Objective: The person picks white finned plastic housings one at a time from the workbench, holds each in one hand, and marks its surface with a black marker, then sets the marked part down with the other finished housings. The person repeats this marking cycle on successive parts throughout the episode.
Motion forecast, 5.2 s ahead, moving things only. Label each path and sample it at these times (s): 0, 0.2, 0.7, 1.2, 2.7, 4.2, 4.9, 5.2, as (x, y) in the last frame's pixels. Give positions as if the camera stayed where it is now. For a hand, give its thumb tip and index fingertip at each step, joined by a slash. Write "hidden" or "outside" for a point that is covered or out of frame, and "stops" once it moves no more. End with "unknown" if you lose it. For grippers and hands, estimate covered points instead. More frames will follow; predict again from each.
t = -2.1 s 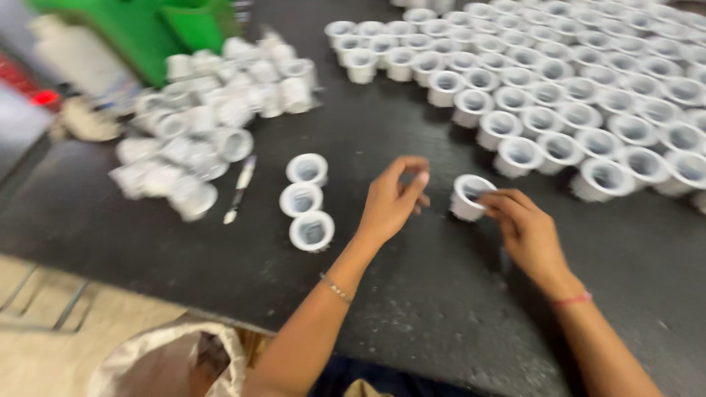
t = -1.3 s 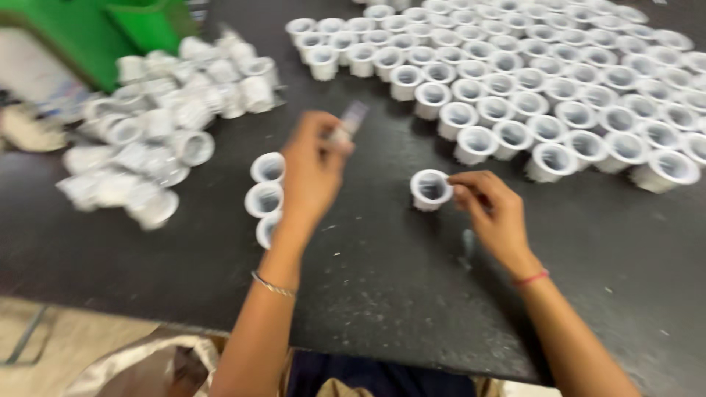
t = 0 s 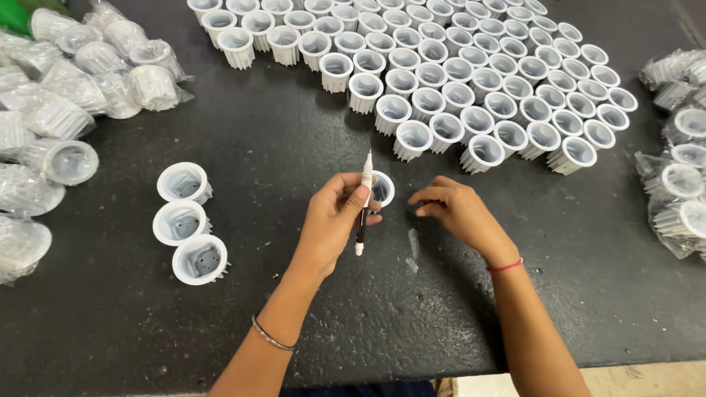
white finned plastic housing: (379, 191) (379, 191) (379, 191) (371, 200) (386, 210) stops
black and white marker: (364, 204) (369, 207) (393, 226) (477, 175) (449, 175) (465, 172) (429, 194) (428, 194)
small translucent purple marker cap: (413, 199) (427, 206) (430, 209) (433, 212) (433, 212) (433, 212) hidden hidden
left hand: (366, 189)/(372, 183) (372, 192)/(375, 183) (387, 202)/(378, 198) (360, 200)/(362, 193) (374, 200)/(383, 202) stops
right hand: (419, 214)/(414, 202) (432, 207)/(420, 182) (405, 204)/(397, 189) (444, 171)/(439, 164) (419, 191)/(415, 186) (434, 185)/(436, 178) (417, 205)/(410, 196) (418, 204)/(410, 198)

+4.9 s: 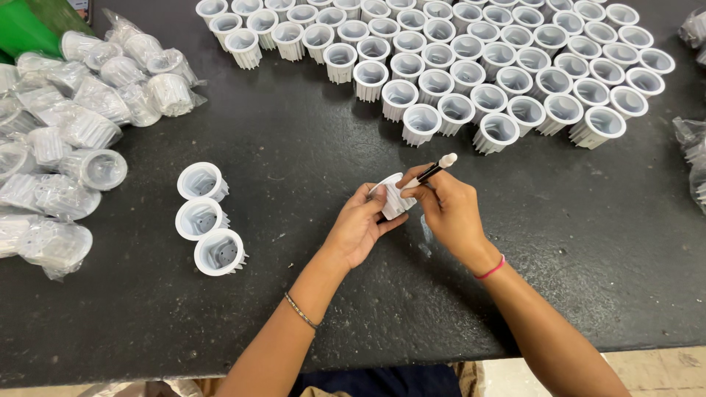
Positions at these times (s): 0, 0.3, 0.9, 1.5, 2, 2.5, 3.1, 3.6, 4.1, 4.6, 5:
black and white marker: (425, 175) (425, 176) (421, 179) (416, 184) (420, 184) (426, 177) (437, 170) (455, 153) (439, 165) (426, 178) (424, 183)
right hand: (417, 187)/(409, 179) (418, 186)/(409, 181) (423, 187)/(409, 182) (421, 188)/(411, 183) (424, 188)/(412, 183) (424, 188)/(414, 180) (423, 185)/(418, 180) (425, 171)/(424, 158) (411, 186)/(412, 180) (414, 191)/(408, 187) (414, 190)/(408, 186)

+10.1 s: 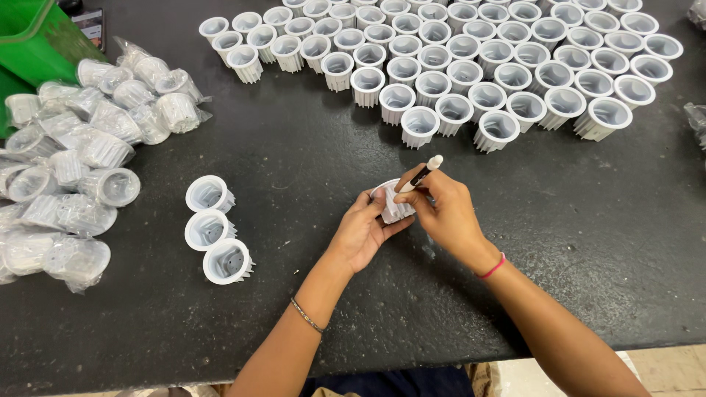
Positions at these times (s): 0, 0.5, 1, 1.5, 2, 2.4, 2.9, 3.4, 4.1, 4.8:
white finned plastic housing: (394, 202) (393, 202) (392, 203) (394, 203) (362, 192) (320, 200) (327, 207) (333, 210) stops
black and white marker: (418, 178) (416, 188) (413, 194) (421, 169) (419, 146) (375, 158) (373, 163) (359, 181) (353, 185) (353, 192)
left hand: (377, 187)/(393, 190) (376, 187)/(392, 191) (376, 187)/(392, 192) (378, 191)/(391, 190) (342, 180)/(360, 180) (303, 189)/(317, 189) (313, 195)/(324, 198) (317, 198)/(327, 199) (316, 196)/(329, 199) (320, 196)/(334, 197)
right hand: (401, 194)/(404, 190) (406, 194)/(402, 188) (410, 196)/(401, 190) (404, 192)/(406, 186) (387, 166)/(391, 160) (359, 173)/(351, 160) (350, 181)/(348, 179) (339, 196)/(334, 195) (336, 202)/(331, 198) (346, 201)/(337, 199)

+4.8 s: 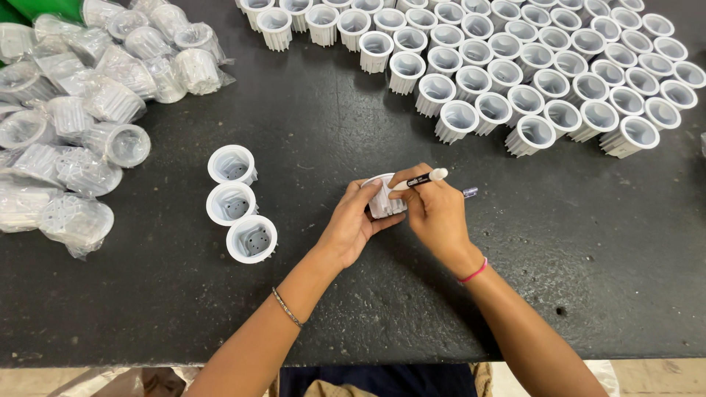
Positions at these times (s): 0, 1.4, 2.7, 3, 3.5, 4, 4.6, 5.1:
black and white marker: (416, 181) (428, 179) (450, 157) (453, 160) (440, 172) (440, 167) (424, 180) (419, 184)
right hand: (406, 190)/(399, 186) (411, 188)/(404, 183) (424, 174)/(419, 166) (429, 171)/(421, 165) (417, 184)/(414, 176) (416, 182)/(416, 174) (408, 191)/(400, 188) (406, 189)/(400, 186)

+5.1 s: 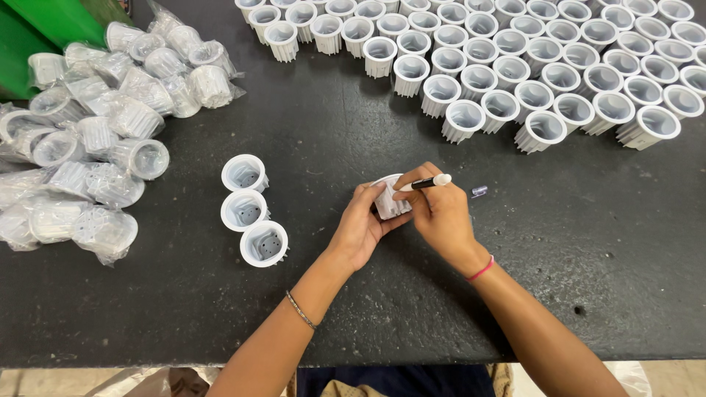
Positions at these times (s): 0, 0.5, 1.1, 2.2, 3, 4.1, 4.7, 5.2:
black and white marker: (420, 184) (417, 189) (423, 185) (454, 157) (429, 180) stops
right hand: (408, 190)/(402, 187) (409, 192)/(400, 187) (411, 190)/(403, 187) (421, 175)/(420, 168) (413, 189)/(405, 184) stops

